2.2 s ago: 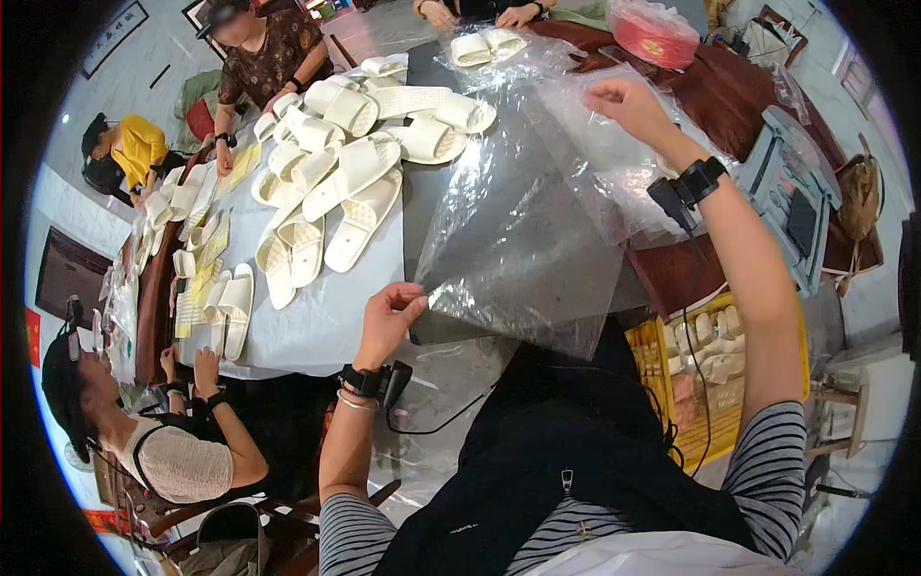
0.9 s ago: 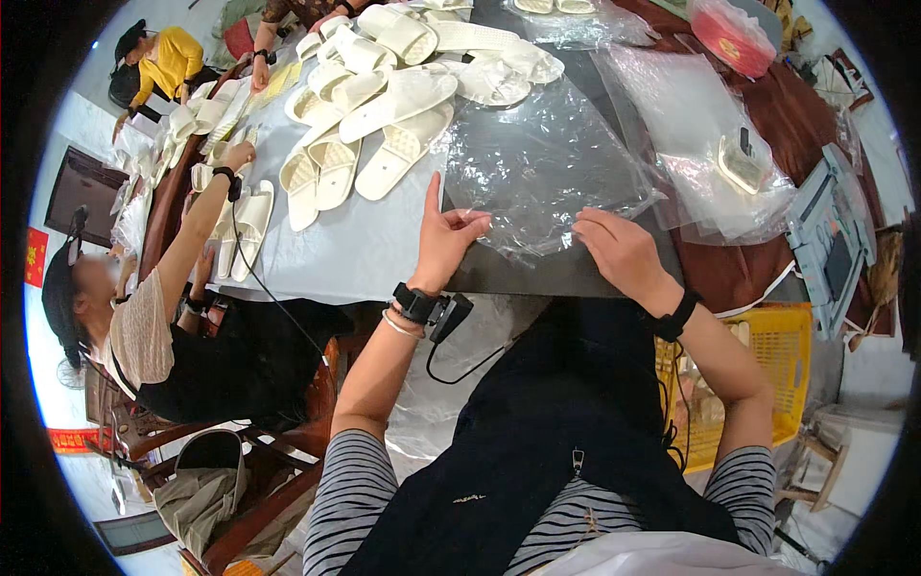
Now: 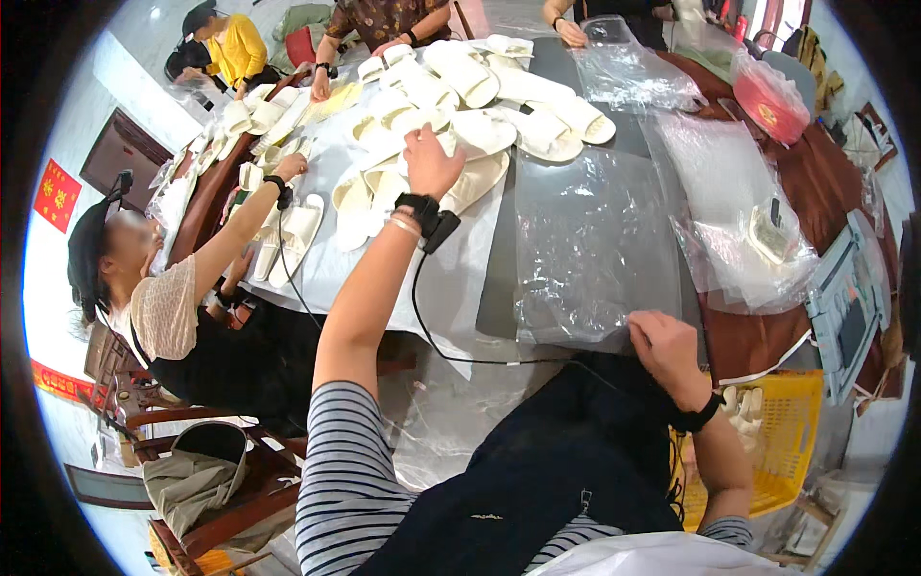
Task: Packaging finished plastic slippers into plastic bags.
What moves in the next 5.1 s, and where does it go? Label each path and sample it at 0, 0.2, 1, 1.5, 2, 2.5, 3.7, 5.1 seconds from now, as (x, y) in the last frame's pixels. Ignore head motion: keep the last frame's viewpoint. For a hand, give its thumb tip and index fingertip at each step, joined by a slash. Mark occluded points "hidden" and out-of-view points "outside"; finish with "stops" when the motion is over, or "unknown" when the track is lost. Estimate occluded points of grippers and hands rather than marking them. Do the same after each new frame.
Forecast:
clear plastic bag: (593, 248) (581, 247) (600, 248) (616, 262) (618, 212) (618, 212) (616, 284) (647, 328)
pair of white slippers: (460, 141) (450, 139) (468, 179) (553, 186) (624, 283) (626, 282) (684, 437) (635, 281)
left hand: (469, 147)/(434, 122) (447, 130)/(435, 127) (479, 171)/(474, 160) (501, 181)/(546, 165) (610, 274)/(626, 247) (578, 293)/(578, 271) (535, 319)/(548, 317) (586, 443)/(589, 431)
right hand: (636, 326)/(637, 320) (623, 331)/(624, 325) (625, 332)/(624, 326) (638, 344)/(636, 323) (659, 333)/(669, 301) (644, 329)/(656, 289) (726, 435)/(725, 429) (633, 339)/(648, 299)

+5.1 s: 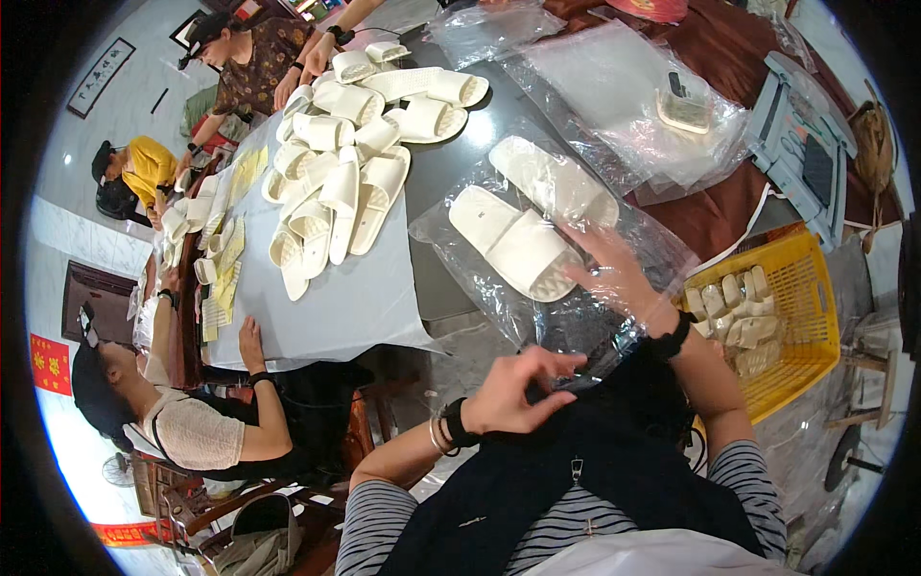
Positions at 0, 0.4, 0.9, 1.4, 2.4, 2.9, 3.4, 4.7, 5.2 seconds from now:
clear plastic bag: (554, 252) (555, 264) (547, 264) (558, 266) (797, 359) (750, 348) (735, 319) hidden hidden
pair of white slippers: (534, 213) (535, 222) (524, 223) (534, 232) (801, 361) (753, 341) (732, 318) hidden hidden
clear plastic bag: hidden hidden hidden hidden hidden hidden (610, 112) (534, 176) (518, 269)
left hand: (559, 388)/(553, 376) (489, 315)/(456, 303) (507, 329)/(495, 317) (550, 346)/(556, 297) (527, 399)/(532, 367) (310, 398)/(304, 414) (504, 313)/(510, 312) (488, 270)/(489, 233) (429, 317)/(435, 278)
right hand: (568, 269)/(567, 224) (581, 282)/(573, 237) (647, 295)/(640, 281) (669, 304)/(645, 290) (812, 391)/(815, 383) (730, 379)/(718, 383) (740, 333)/(747, 326) (634, 133)/(634, 77) (560, 189)/(555, 156)

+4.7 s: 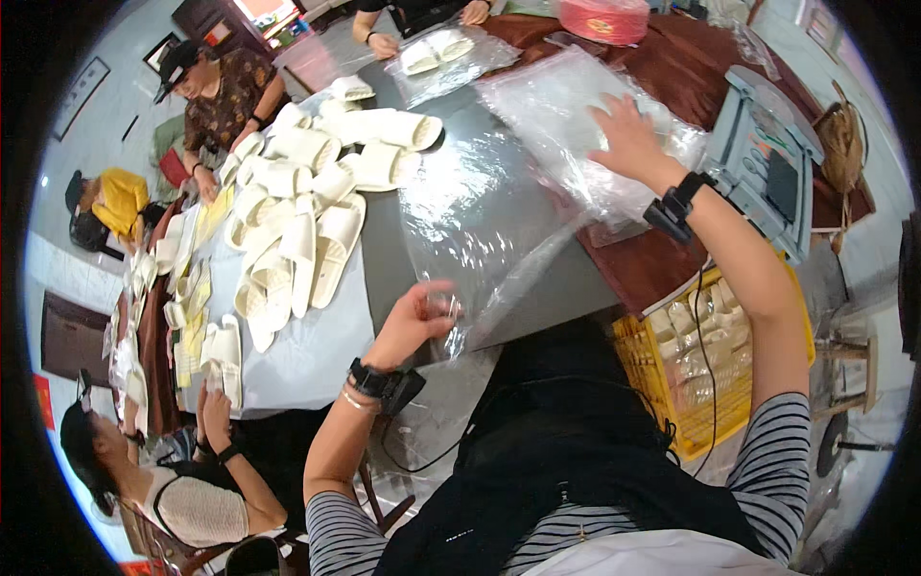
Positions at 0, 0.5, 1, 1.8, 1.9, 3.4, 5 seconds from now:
clear plastic bag: (489, 223) (478, 316) (468, 237) (471, 239) (466, 243) (456, 200) (459, 243)
pair of white slippers: (319, 248) (319, 248) (319, 248) (319, 248) (319, 248) (478, 278) (583, 338)
left hand: (449, 319)/(448, 281) (394, 366)/(398, 328) (362, 307)/(325, 266) (371, 298)/(351, 277) (357, 292)/(333, 271) (508, 257)/(494, 258) (458, 338)/(456, 329)
right hand: (592, 168)/(592, 109) (518, 231)/(512, 197) (525, 146)/(521, 126) (543, 300)/(535, 304) (546, 299)/(537, 305) (559, 300)/(545, 256) (690, 365)/(644, 315)

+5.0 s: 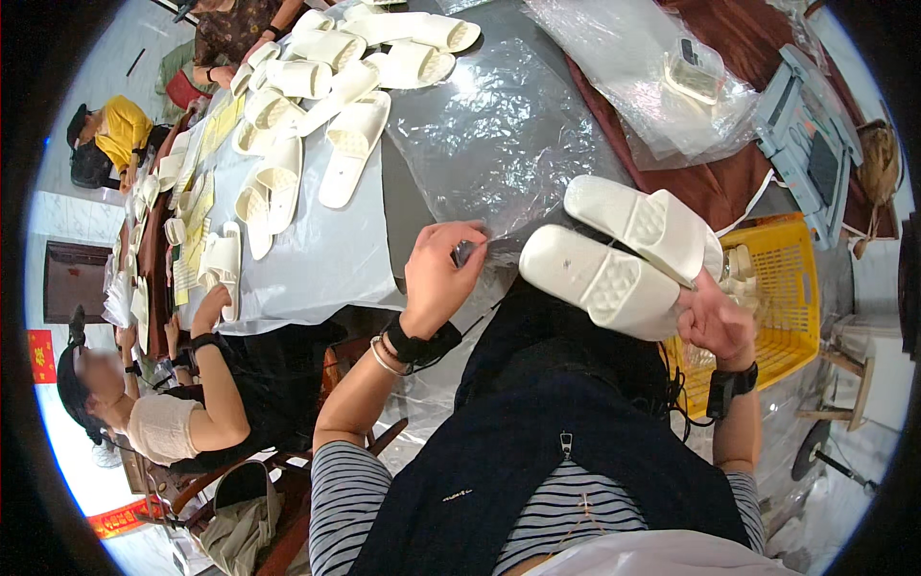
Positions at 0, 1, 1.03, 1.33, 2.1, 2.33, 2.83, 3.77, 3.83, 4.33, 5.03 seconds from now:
clear plastic bag: (492, 144) (488, 135) (489, 133) (490, 140) (479, 155) (496, 151) (566, 182) (581, 231) (596, 248) (751, 291) (711, 317)
pair of white slippers: (622, 259) (597, 242) (598, 235) (595, 227) (542, 164) (543, 199) (549, 133) (582, 211) (598, 230) (774, 289) (710, 310)
left hand: (480, 246)/(479, 237) (468, 237)/(493, 203) (473, 238)/(500, 204) (459, 227)/(469, 224) (516, 271)/(559, 197) (494, 270)/(543, 210) (551, 343)/(623, 314) (562, 325)/(560, 344) (576, 357)/(565, 369) (607, 340)/(644, 302) (549, 252)/(573, 213)
right hand: (723, 312)/(677, 253) (712, 276)/(656, 235) (709, 273)/(654, 234) (682, 253)/(645, 232) (613, 208)/(584, 198) (619, 227)/(590, 218) (594, 176)/(578, 173) (635, 305)/(614, 273) (626, 295)/(603, 271) (758, 366)/(757, 348) (687, 331)/(683, 334)

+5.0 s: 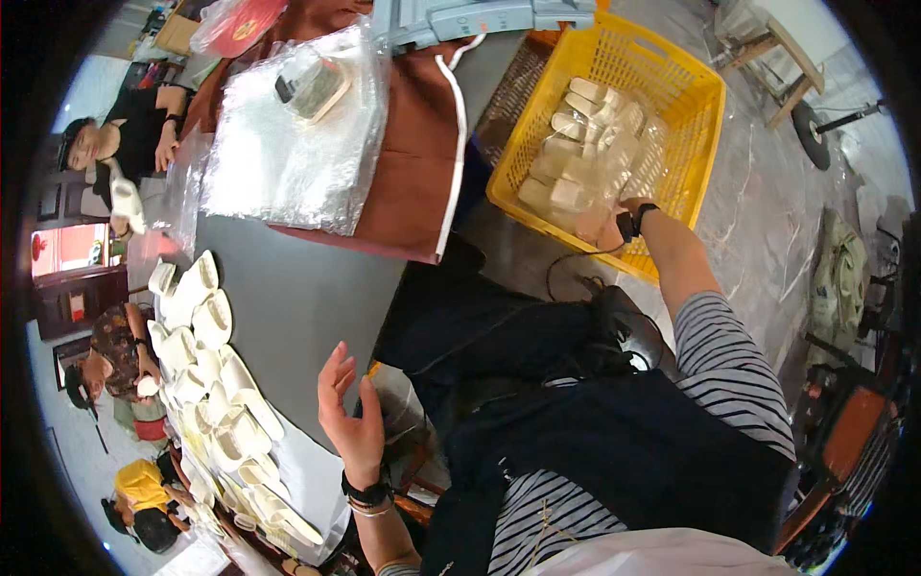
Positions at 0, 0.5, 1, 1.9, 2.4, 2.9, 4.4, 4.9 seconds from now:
clear plastic bag: (619, 166) (559, 201) hidden hidden hidden hidden hidden hidden
pair of white slippers: (612, 161) (554, 199) hidden hidden hidden hidden hidden hidden
clear plastic bag: (288, 144) (286, 159) (280, 189) (335, 336) (140, 277) (248, 317) (297, 369) (297, 369)
bundle of clear plastic bags: hidden (206, 568) (206, 568) (206, 568) (206, 568) (206, 568) (187, 339) (274, 132)
smartphone: (314, 89) (314, 89) (314, 89) (314, 89) (314, 89) (314, 89) (314, 89) (295, 104)
left hand: (363, 377)/(340, 346) (303, 189)/(296, 196) (301, 257)/(279, 258) (302, 429)/(275, 416) (323, 403)/(246, 406) (279, 429)/(252, 435) (235, 396)/(227, 380) (281, 176)/(280, 163)
right hand: (613, 199)/(614, 203) (491, 80)/(458, 70) (351, 98)/(310, 80) (290, 255)/(289, 241) (162, 295)/(82, 232) (360, 326)/(359, 329) (303, 258)/(294, 256) (327, 48)/(321, 23)

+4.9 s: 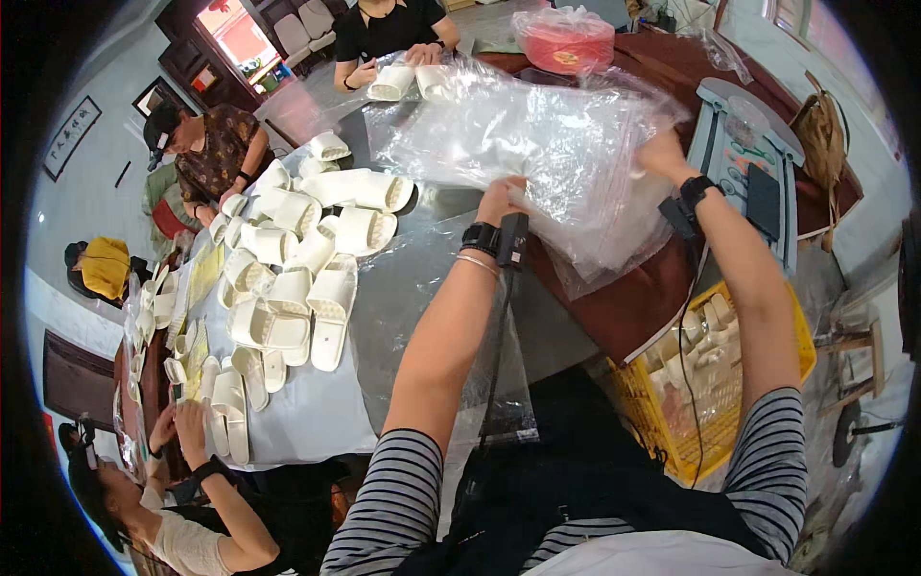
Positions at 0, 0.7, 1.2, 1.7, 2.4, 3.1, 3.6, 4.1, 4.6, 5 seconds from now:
clear plastic bag: (432, 331) (432, 331) (432, 331) (435, 321) (433, 272) (435, 260) (451, 280) (435, 273) (444, 305) (441, 315)
bundle of clear plastic bags: (540, 151) (521, 153) (540, 157) stops
smartphone: (582, 163) (558, 149) (583, 154) stops
pair of white slippers: (271, 324) (271, 324) (271, 324) (271, 324) (271, 324) (265, 320) (208, 246) (432, 319) (460, 312) (467, 292)
left hand: (520, 188)/(523, 177) (532, 176)/(526, 171) (388, 406)/(366, 358) (413, 408)/(412, 383) (469, 362)/(464, 341) (466, 364)/(459, 336) (469, 365)/(465, 346) (464, 369)/(463, 341) (461, 364)/(461, 331) (471, 370)/(452, 331)
right hand: (625, 138)/(633, 114) (560, 162)/(569, 116) (515, 279)/(491, 236) (496, 242)/(484, 180) (288, 327)/(280, 313) (289, 325)/(281, 296) (239, 228)/(228, 218) (505, 289)/(465, 303) (469, 319)/(458, 285) (476, 234)/(473, 265)

